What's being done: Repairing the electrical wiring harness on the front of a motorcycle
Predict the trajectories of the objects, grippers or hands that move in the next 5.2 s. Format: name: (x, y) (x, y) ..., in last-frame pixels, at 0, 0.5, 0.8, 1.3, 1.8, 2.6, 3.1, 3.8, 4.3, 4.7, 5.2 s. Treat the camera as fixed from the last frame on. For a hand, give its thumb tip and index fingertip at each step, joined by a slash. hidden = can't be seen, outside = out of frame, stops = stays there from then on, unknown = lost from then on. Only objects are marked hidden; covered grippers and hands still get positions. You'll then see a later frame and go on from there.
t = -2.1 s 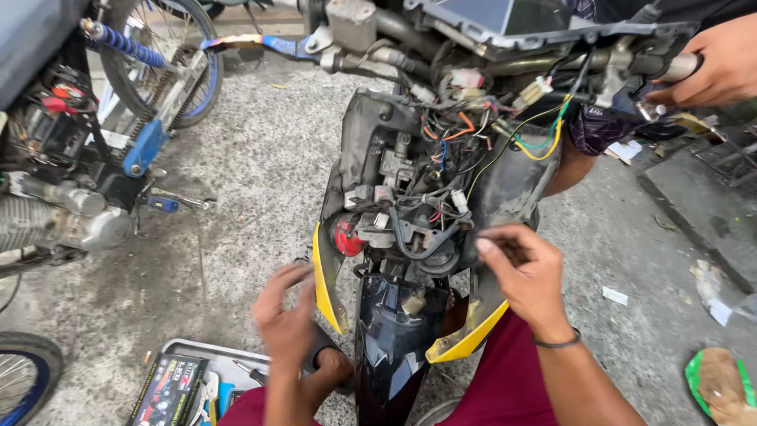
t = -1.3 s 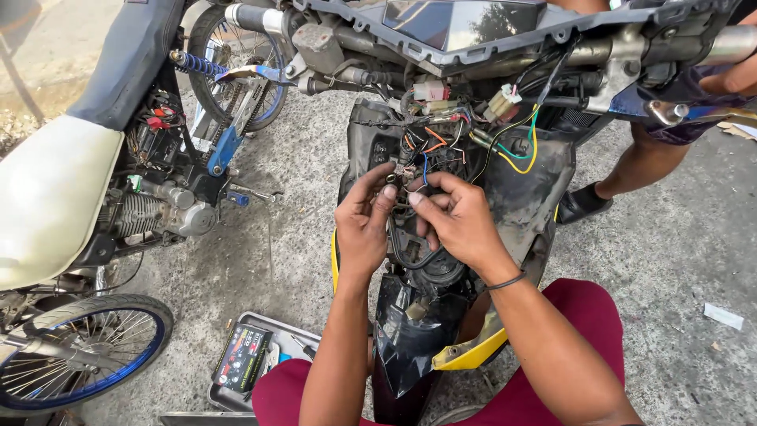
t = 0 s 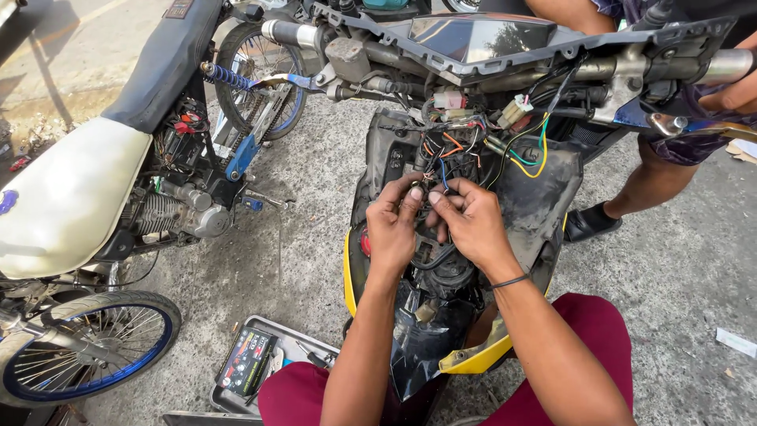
small black bulb socket: (418, 186) (429, 181) (432, 185) (439, 188) (428, 185) (430, 190) (434, 192) (436, 193) (444, 190) (433, 194) (427, 190)
left hand: (418, 189)/(420, 174) (432, 185)/(431, 174) (435, 189)/(436, 179) (441, 187)/(429, 180) (427, 180)/(429, 175) (427, 179)/(429, 178) (432, 191)/(438, 185) (434, 188)/(430, 180) (442, 185)/(437, 171) (427, 183)/(425, 182) (425, 184)/(426, 171)

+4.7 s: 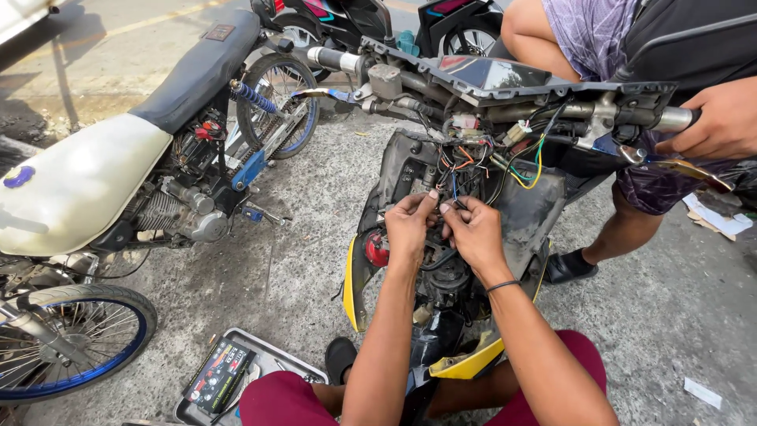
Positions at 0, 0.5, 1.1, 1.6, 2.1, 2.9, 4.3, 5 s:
blue and black harness wire leads: (454, 187) (453, 185) (452, 185) (453, 185) (453, 187) (455, 185) (444, 178) (439, 179)
left hand: (436, 194)/(433, 194) (436, 191)/(438, 181) (427, 193)/(423, 190) (433, 194)/(427, 186) (443, 193)/(441, 188) (436, 190)/(433, 188) (436, 190)/(438, 202) (443, 197)/(436, 213)
right hand: (444, 207)/(443, 206) (441, 206)/(440, 208) (441, 207)/(440, 206) (442, 205)/(440, 203) (441, 206)/(440, 211) (445, 207)/(443, 205) (441, 191)/(436, 189) (443, 188)/(440, 185)

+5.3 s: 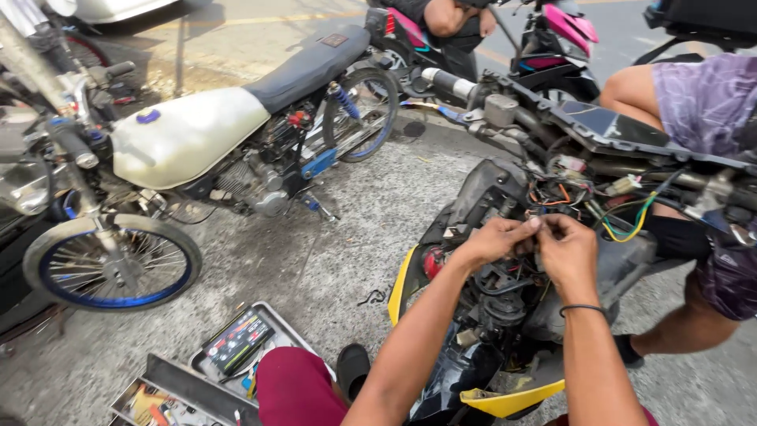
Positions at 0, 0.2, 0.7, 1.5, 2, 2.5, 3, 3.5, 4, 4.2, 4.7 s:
small black bulb socket: hidden hidden hidden hidden (514, 256) (518, 264) (523, 274) (529, 284) (566, 314) (573, 321) (564, 326)
blue and black harness wire leads: (538, 209) (539, 207) (539, 202) (549, 209) (558, 219) (553, 221) (556, 219) stops
left hand: (541, 223)/(535, 246) (539, 221)/(532, 246) (529, 210)/(528, 235) (522, 231)/(515, 260) (509, 248)/(519, 255) (541, 232)/(539, 233) (550, 230)/(552, 229) (512, 258)/(539, 243) (564, 304)/(568, 277) (572, 332)/(572, 311) (564, 331)/(564, 317)
right hand: (538, 223)/(534, 220) (532, 219)/(530, 219) (539, 214)/(535, 215) (541, 217)/(545, 221) (543, 236)/(554, 221) (547, 241)/(561, 227) (543, 245)/(579, 230) (552, 314)/(561, 299) (567, 324)/(570, 308) (570, 333)/(571, 311) (567, 343)/(565, 318)

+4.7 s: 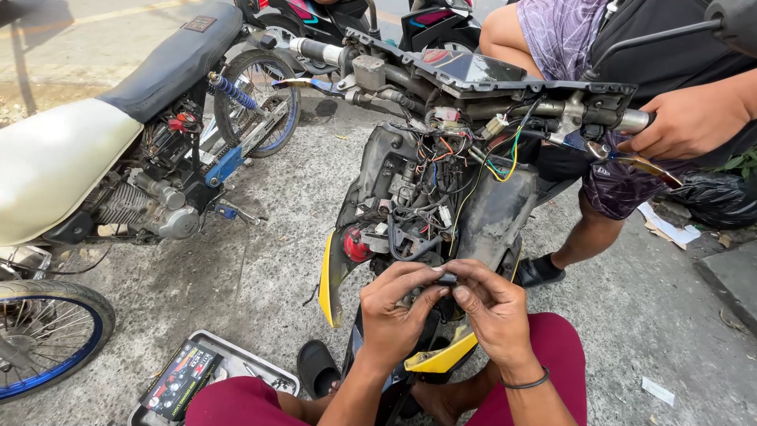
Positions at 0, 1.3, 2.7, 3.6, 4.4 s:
small black bulb socket: (447, 278) (442, 280) (430, 290) stops
left hand: (444, 284)/(440, 271) (433, 290)/(433, 277) (425, 297)/(426, 289) stops
right hand: (456, 292)/(453, 268) (445, 283)/(444, 269) (434, 298)/(433, 283) stops

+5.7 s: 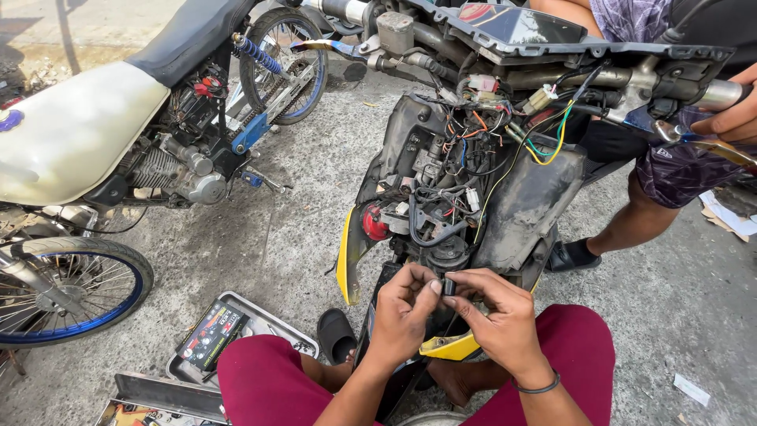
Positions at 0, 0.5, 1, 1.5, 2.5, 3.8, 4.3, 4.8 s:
small black bulb socket: (448, 286) (499, 250) (488, 201) (478, 157) (466, 144) (475, 145) stops
blue and black harness wire leads: (464, 153) (464, 153) (456, 151) (462, 138) (446, 132) stops
left hand: (437, 282)/(437, 288) (444, 166)/(437, 150) (443, 163)/(430, 136) (447, 143)/(455, 137) (430, 144)/(433, 140) (420, 136)/(429, 127) (435, 145)/(442, 141) (427, 143)/(432, 129)
right hand: (447, 298)/(448, 278) (491, 260)/(473, 229) (461, 158)/(462, 150) (463, 161)/(459, 160) (442, 149)/(437, 150) (440, 151)/(434, 148) (443, 152)/(435, 144) (448, 152)/(439, 145)

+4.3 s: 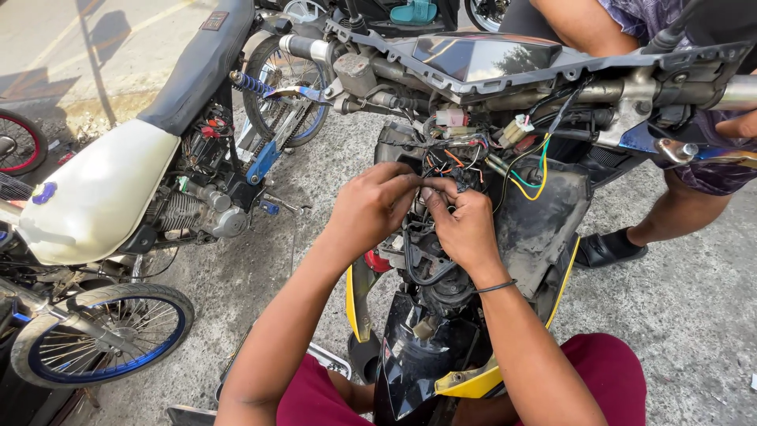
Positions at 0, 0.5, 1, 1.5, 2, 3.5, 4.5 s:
left hand: (414, 189)/(420, 183) (408, 184)/(413, 167) (396, 166)/(413, 158) (408, 180)/(418, 181) (415, 187)/(420, 182) (421, 192)/(419, 189) (416, 184)/(420, 162)
right hand: (426, 192)/(416, 184) (430, 193)/(420, 187) (431, 192)/(419, 188) (432, 192)/(422, 189) (433, 191)/(423, 188) (433, 190)/(429, 182) (419, 189)/(415, 169)

